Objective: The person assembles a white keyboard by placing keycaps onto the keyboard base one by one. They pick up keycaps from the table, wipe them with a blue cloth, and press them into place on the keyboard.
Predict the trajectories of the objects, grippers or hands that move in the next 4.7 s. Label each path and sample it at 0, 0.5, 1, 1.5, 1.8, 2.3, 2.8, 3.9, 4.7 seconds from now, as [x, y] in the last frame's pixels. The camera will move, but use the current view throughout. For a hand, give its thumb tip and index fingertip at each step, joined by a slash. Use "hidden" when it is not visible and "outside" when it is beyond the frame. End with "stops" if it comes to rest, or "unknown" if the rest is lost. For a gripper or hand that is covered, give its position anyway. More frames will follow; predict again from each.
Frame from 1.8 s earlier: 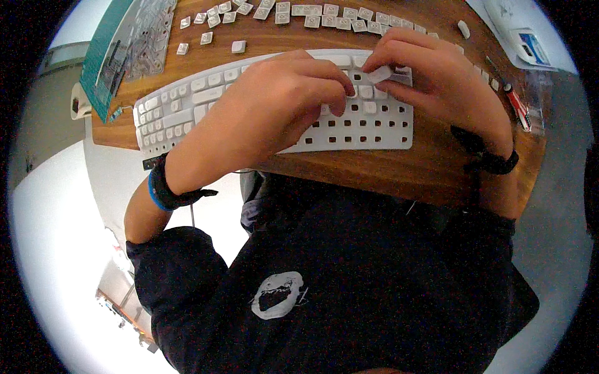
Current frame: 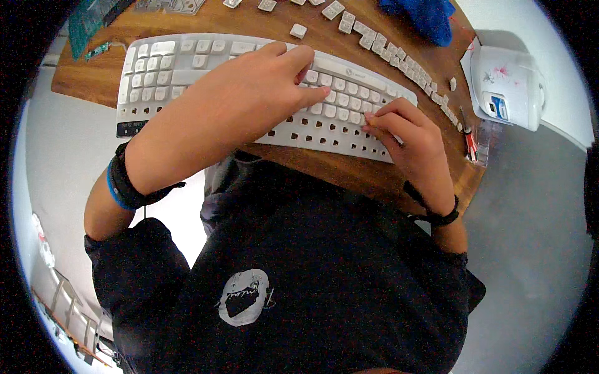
wide white keycap: [368, 120] [372, 108] [390, 107] [404, 115] [397, 127] [393, 129] [389, 134] [398, 126] [391, 133]
left hand: [278, 98]/[329, 88] [325, 103]/[396, 49] [366, 124]/[431, 79] [349, 125]/[389, 105] [349, 124]/[383, 113] [345, 124]/[379, 114] [339, 123]/[375, 118] stops
right hand: [375, 129]/[371, 115] [378, 116]/[375, 89] [394, 120]/[396, 100] [408, 125]/[410, 109] [402, 137]/[405, 123] [398, 138]/[401, 126] [394, 141]/[403, 133] [401, 136]/[401, 124] [396, 143]/[401, 129]

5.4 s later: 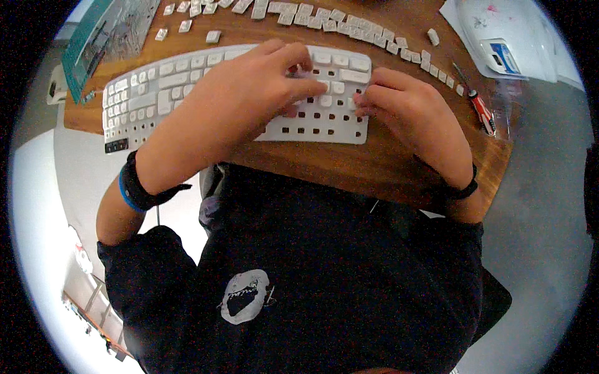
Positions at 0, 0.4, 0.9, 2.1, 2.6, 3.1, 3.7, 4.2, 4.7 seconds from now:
wide white keycap: [433, 36] [433, 36] [423, 42] [359, 90] [356, 91] [356, 93] [357, 96] stops
left hand: [280, 106]/[321, 88] [282, 108]/[322, 89] [279, 107]/[321, 92] [283, 108]/[323, 90] [281, 106]/[322, 89] [277, 104]/[321, 90] [275, 111]/[323, 93] [251, 123]/[299, 109] [244, 120]/[294, 108]
right hand: [371, 108]/[367, 99] [437, 41]/[441, 28] [424, 52]/[419, 32] [368, 103]/[369, 86] [366, 99]/[368, 88] [365, 99]/[369, 90] [369, 98]/[365, 91] [387, 83]/[389, 66] [421, 69]/[417, 49]

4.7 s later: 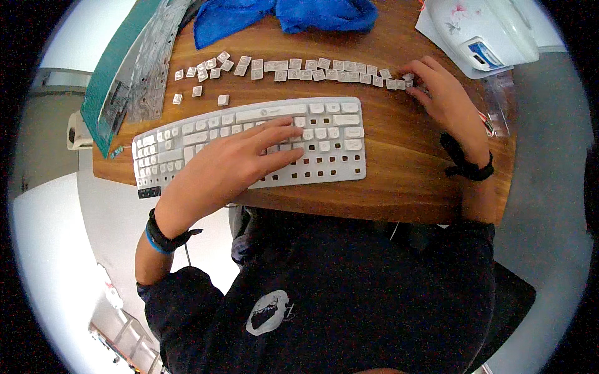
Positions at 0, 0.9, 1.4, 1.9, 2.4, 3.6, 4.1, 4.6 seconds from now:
small white keycap: [179, 75] [179, 75] [179, 75] [175, 73] [177, 69] [130, 168] [128, 166] hidden
small white keycap: [191, 72] [191, 72] [191, 72] [191, 72] [182, 69] [139, 162] [147, 159] [142, 142]
left hand: [260, 166]/[301, 151] [218, 147]/[247, 130] [186, 89]/[197, 68] [183, 73]/[190, 61] [197, 61]/[194, 56] [157, 160]/[157, 146] [155, 162]/[148, 149] [154, 155]/[152, 142]
right hand: [413, 90]/[405, 71] [419, 90]/[420, 79] [425, 88]/[426, 77] [421, 83]/[423, 74] [411, 78]/[410, 70] [171, 158]/[162, 146] [178, 158]/[164, 148] [178, 137]/[171, 123]

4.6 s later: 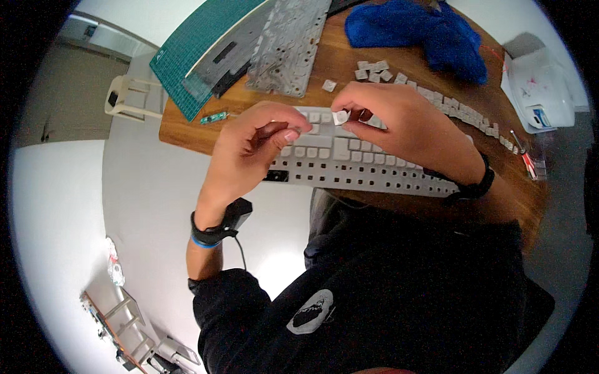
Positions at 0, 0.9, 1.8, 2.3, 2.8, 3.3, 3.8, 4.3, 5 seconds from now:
small white keycap: hidden hidden hidden [394, 12] [413, 24] hidden hidden hidden hidden
small white keycap: [340, 117] [449, 26] hidden hidden hidden hidden hidden [418, 19] hidden
blue cloth: [421, 34] [421, 34] [433, 39] [419, 36] [431, 40] [422, 35] [429, 38] [434, 44] [414, 31]
left hand: [294, 135]/[301, 120] [383, 32]/[381, 25] [405, 22]/[408, 19] [374, 14]/[377, 9] [394, 20]/[397, 22] [372, 14]/[377, 19] [375, 20]/[378, 22] [386, 21]/[385, 20] [351, 19]/[346, 17]
right hand: [349, 126]/[344, 109] [442, 29]/[441, 20] [437, 35]/[439, 32] [435, 35]/[430, 27] [427, 27]/[426, 24] [428, 28]/[428, 25] [440, 37]/[434, 29] [415, 20]/[413, 15] [438, 28]/[434, 18]

